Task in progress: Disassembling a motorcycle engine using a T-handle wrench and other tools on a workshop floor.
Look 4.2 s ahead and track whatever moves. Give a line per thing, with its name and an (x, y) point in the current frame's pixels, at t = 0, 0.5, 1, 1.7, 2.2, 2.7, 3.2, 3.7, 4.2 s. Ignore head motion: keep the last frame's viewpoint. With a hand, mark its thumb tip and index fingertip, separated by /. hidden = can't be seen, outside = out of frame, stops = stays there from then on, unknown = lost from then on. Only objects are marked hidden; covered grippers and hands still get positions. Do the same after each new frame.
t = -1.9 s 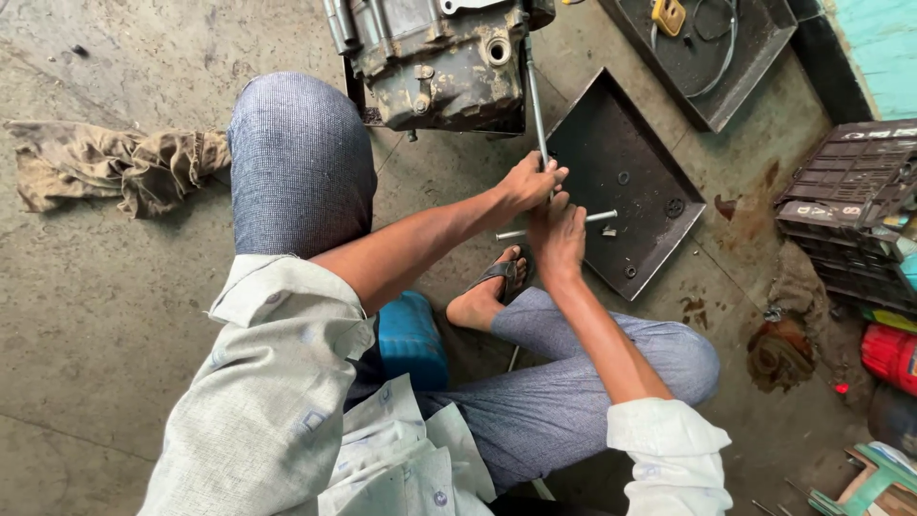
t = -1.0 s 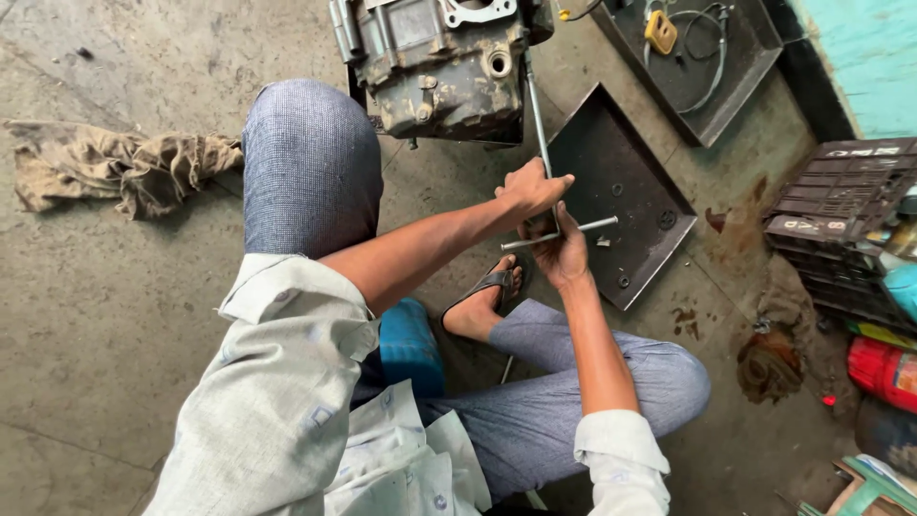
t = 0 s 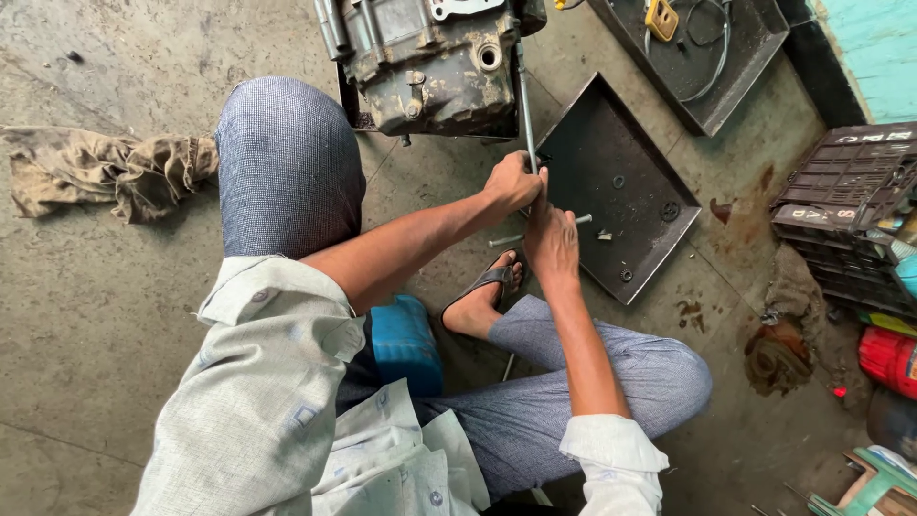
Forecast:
left hand: (543, 175)/(538, 166) (559, 175)/(551, 162) (543, 173)/(540, 158) (535, 172)/(536, 156) (534, 175)/(535, 161) (537, 171)/(544, 159) (539, 153)/(549, 156) stops
right hand: (534, 212)/(550, 172) (559, 232)/(630, 215) (531, 229)/(546, 197) (551, 247)/(556, 213) (530, 241)/(519, 200) (606, 227)/(584, 214) (540, 235)/(520, 224) (512, 258)/(500, 250) (580, 219)/(572, 210)

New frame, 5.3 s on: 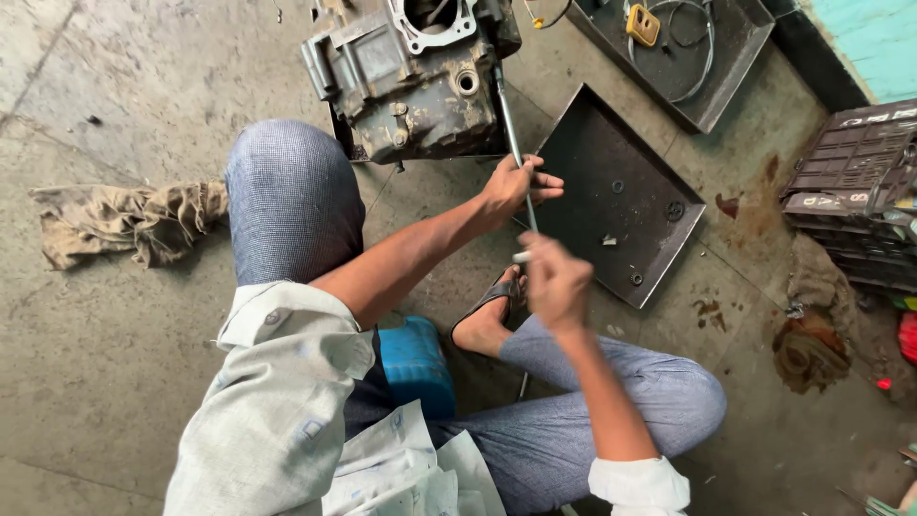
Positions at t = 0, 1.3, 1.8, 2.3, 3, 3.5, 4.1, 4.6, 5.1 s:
left hand: (526, 156)/(538, 160) (528, 155)/(537, 158) (526, 162)/(528, 145) (528, 168)/(526, 147) (523, 159)/(517, 141) (521, 155)/(516, 139) (519, 148)/(513, 133) stops
right hand: (538, 247)/(527, 237) (587, 223)/(591, 208) (508, 274)/(513, 254) (512, 279)/(507, 239) (529, 268)/(541, 215) (548, 258)/(574, 211) (509, 277)/(514, 253) (476, 297)/(471, 238) (501, 266)/(493, 234)

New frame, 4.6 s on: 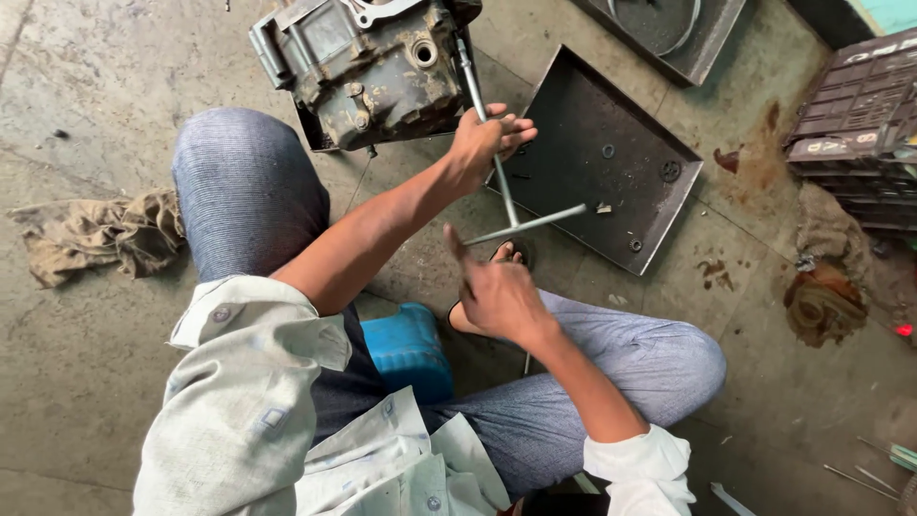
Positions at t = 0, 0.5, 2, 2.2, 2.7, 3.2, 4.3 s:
left hand: (507, 120)/(500, 107) (510, 118)/(502, 106) (509, 171)/(517, 168) (510, 173)/(517, 169) (509, 175)/(516, 177) (508, 158)/(515, 162) (501, 139)/(506, 160)
right hand: (468, 284)/(455, 223) (491, 249)/(481, 217) (538, 233)/(527, 227) (539, 224)/(529, 238) (588, 202)/(559, 187) (510, 234)/(516, 215) (559, 232)/(563, 189)

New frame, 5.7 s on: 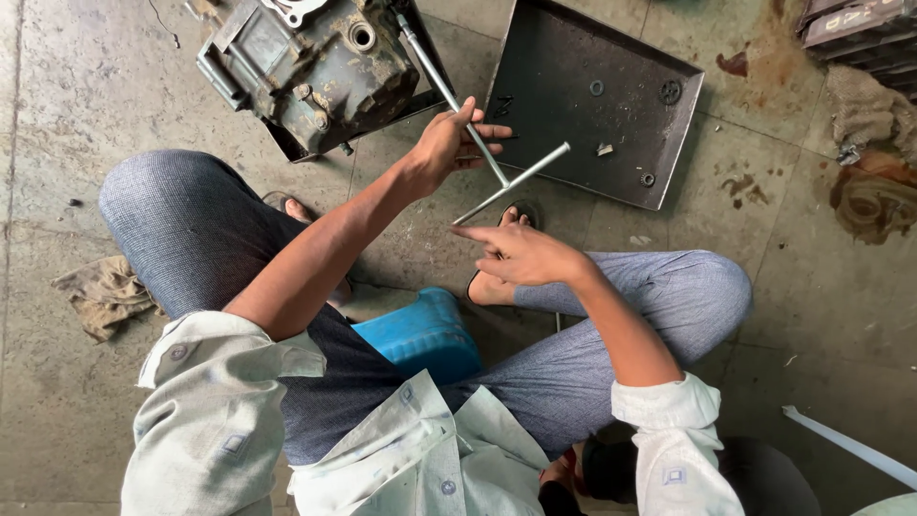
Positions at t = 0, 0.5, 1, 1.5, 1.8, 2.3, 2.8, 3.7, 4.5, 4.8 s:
steel T-handle socket wrench: (454, 105) (455, 106) (458, 105) (459, 105) (456, 103) (458, 105) (454, 104) (460, 106) (458, 151) (459, 155)
left hand: (466, 99)/(481, 123) (475, 115)/(485, 121) (483, 122)/(482, 122) (488, 123)/(484, 125) (481, 127)/(479, 120) (485, 122)/(479, 119) (488, 123)/(481, 119) (478, 142)/(482, 125) (476, 195)/(471, 184) (476, 199)/(472, 189)
right hand: (483, 263)/(452, 223) (542, 192)/(538, 127) (516, 229)/(505, 191) (499, 269)/(459, 210) (527, 212)/(537, 193) (490, 264)/(453, 221) (515, 242)/(479, 175) (511, 65)/(510, 41) (422, 8)/(423, 6) (427, 5)/(426, 5)

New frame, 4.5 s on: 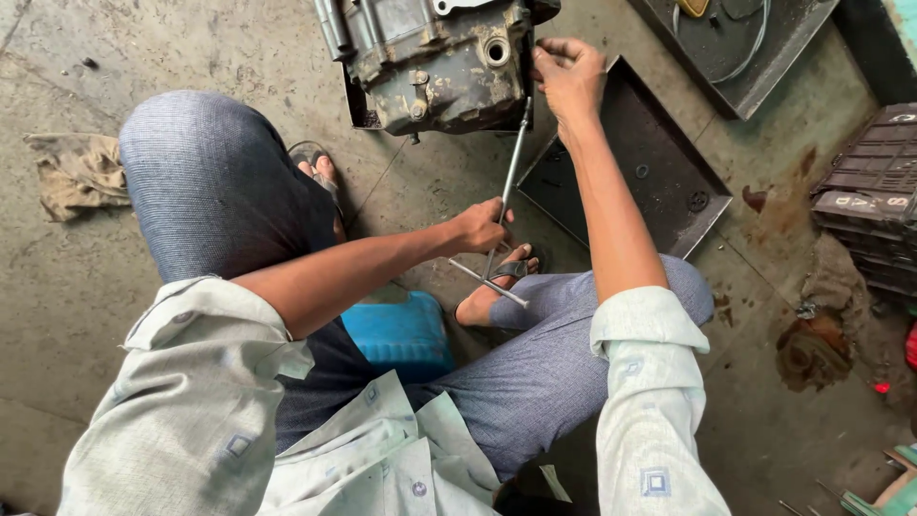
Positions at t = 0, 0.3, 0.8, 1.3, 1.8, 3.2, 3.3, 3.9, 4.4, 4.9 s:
steel T-handle socket wrench: (509, 186) (509, 191) (511, 198) (514, 200) (522, 203) (532, 197) (535, 192) (538, 189) (544, 170) (534, 162)
long dark engine bolt: (534, 49) (538, 53) (541, 60) (555, 74) (599, 205) hidden hidden hidden hidden hidden
left hand: (509, 234)/(507, 221) (508, 239)/(507, 227) (510, 244)/(510, 231) (513, 243)/(514, 233) (512, 254)/(512, 240) (534, 246)/(528, 229) (537, 242)/(532, 224) (550, 227)/(551, 213) (556, 191)/(558, 183) (540, 183)/(544, 176)
right hand: (539, 48)/(539, 45) (544, 47)/(543, 47) (543, 57)/(545, 57) (561, 90)/(564, 88) (607, 211)/(606, 210) (598, 184)/(600, 178) (595, 193)/(595, 183) (564, 256)/(536, 252) (565, 224)/(551, 218) (546, 216)/(534, 205)

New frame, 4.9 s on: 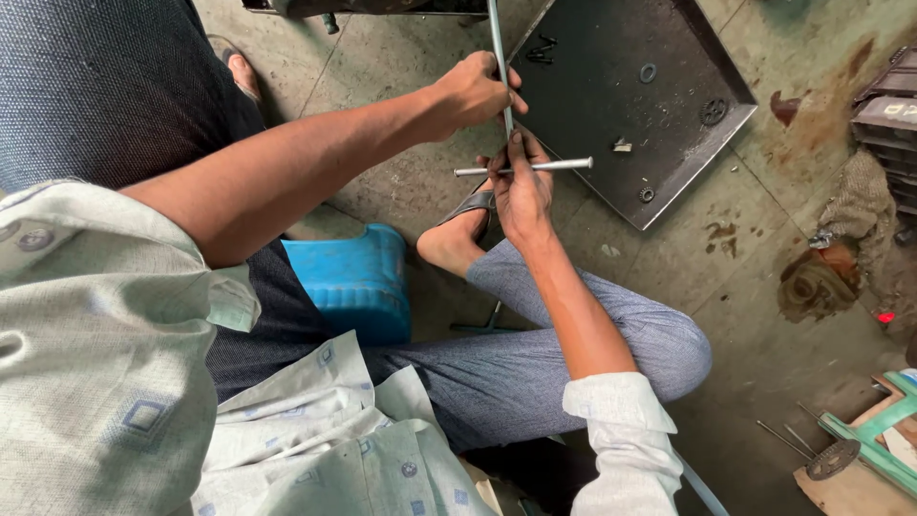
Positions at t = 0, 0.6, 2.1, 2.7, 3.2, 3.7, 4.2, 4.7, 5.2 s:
steel T-handle socket wrench: (502, 64) (502, 64) (497, 60) (499, 63) (500, 59) (500, 56) (493, 49) (496, 41) (490, 47)
left hand: (509, 94)/(514, 86) (505, 93)/(507, 80) (508, 98)/(501, 86) (504, 99)/(499, 83) (497, 106)/(491, 88) (493, 129)/(486, 106) (492, 110)/(480, 99) (513, 88)/(513, 83) (517, 78)/(520, 92)
right hand: (516, 137)/(501, 123) (514, 130)/(498, 116) (514, 126)/(497, 118) (498, 131)/(494, 115) (495, 130)/(493, 119) (499, 141)/(510, 95) (502, 146)/(511, 88) (542, 179)/(586, 115) (440, 227)/(447, 157)

